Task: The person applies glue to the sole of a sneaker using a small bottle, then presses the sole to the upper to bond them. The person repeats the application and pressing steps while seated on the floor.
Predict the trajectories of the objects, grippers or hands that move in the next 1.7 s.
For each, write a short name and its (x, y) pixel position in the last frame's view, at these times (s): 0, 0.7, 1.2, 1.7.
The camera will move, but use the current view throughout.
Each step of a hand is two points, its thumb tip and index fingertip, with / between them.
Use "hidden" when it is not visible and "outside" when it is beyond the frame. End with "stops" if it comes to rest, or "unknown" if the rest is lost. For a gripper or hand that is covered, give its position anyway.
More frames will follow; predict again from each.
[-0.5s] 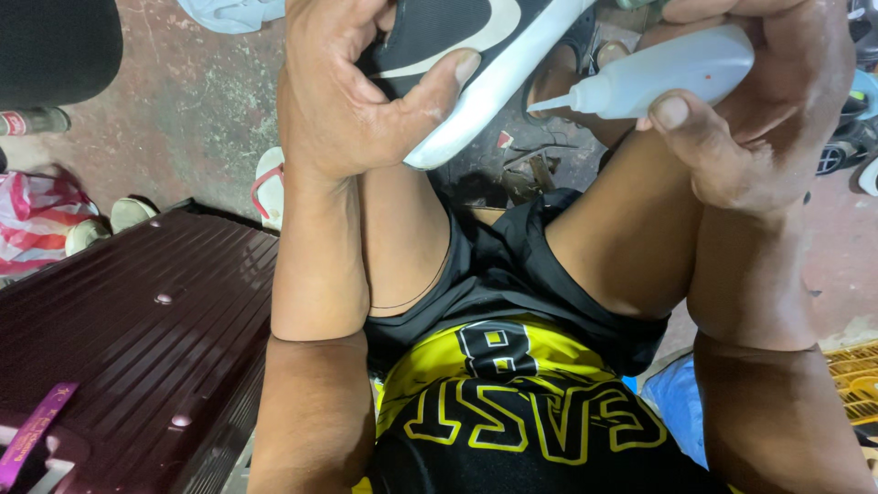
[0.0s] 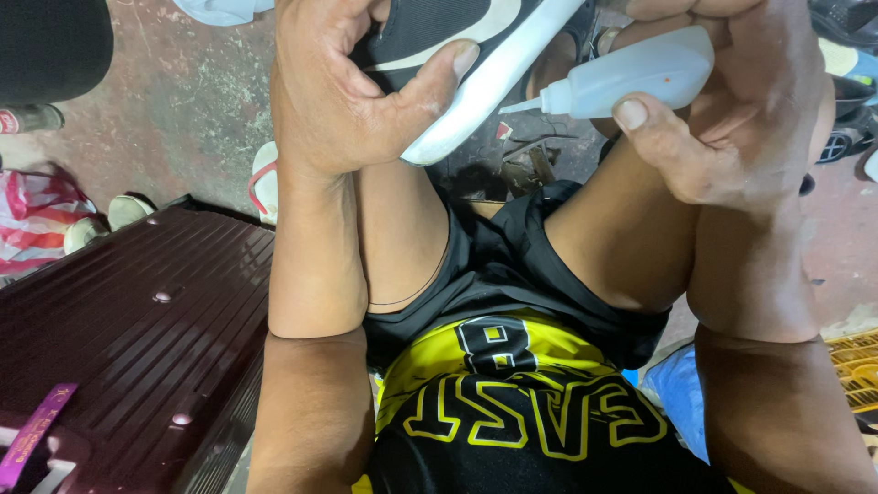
black sneaker with white sole: (466, 58) (468, 63) (464, 50) outside
small translucent glue bottle: (631, 75) (627, 76) (710, 33) outside
left hand: (452, 59)/(408, 27) (456, 57)/(406, 42) (461, 30)/outside outside
right hand: (633, 111)/(673, 30) (625, 122)/(666, 42) (660, 85)/(712, 9) (547, 0)/outside

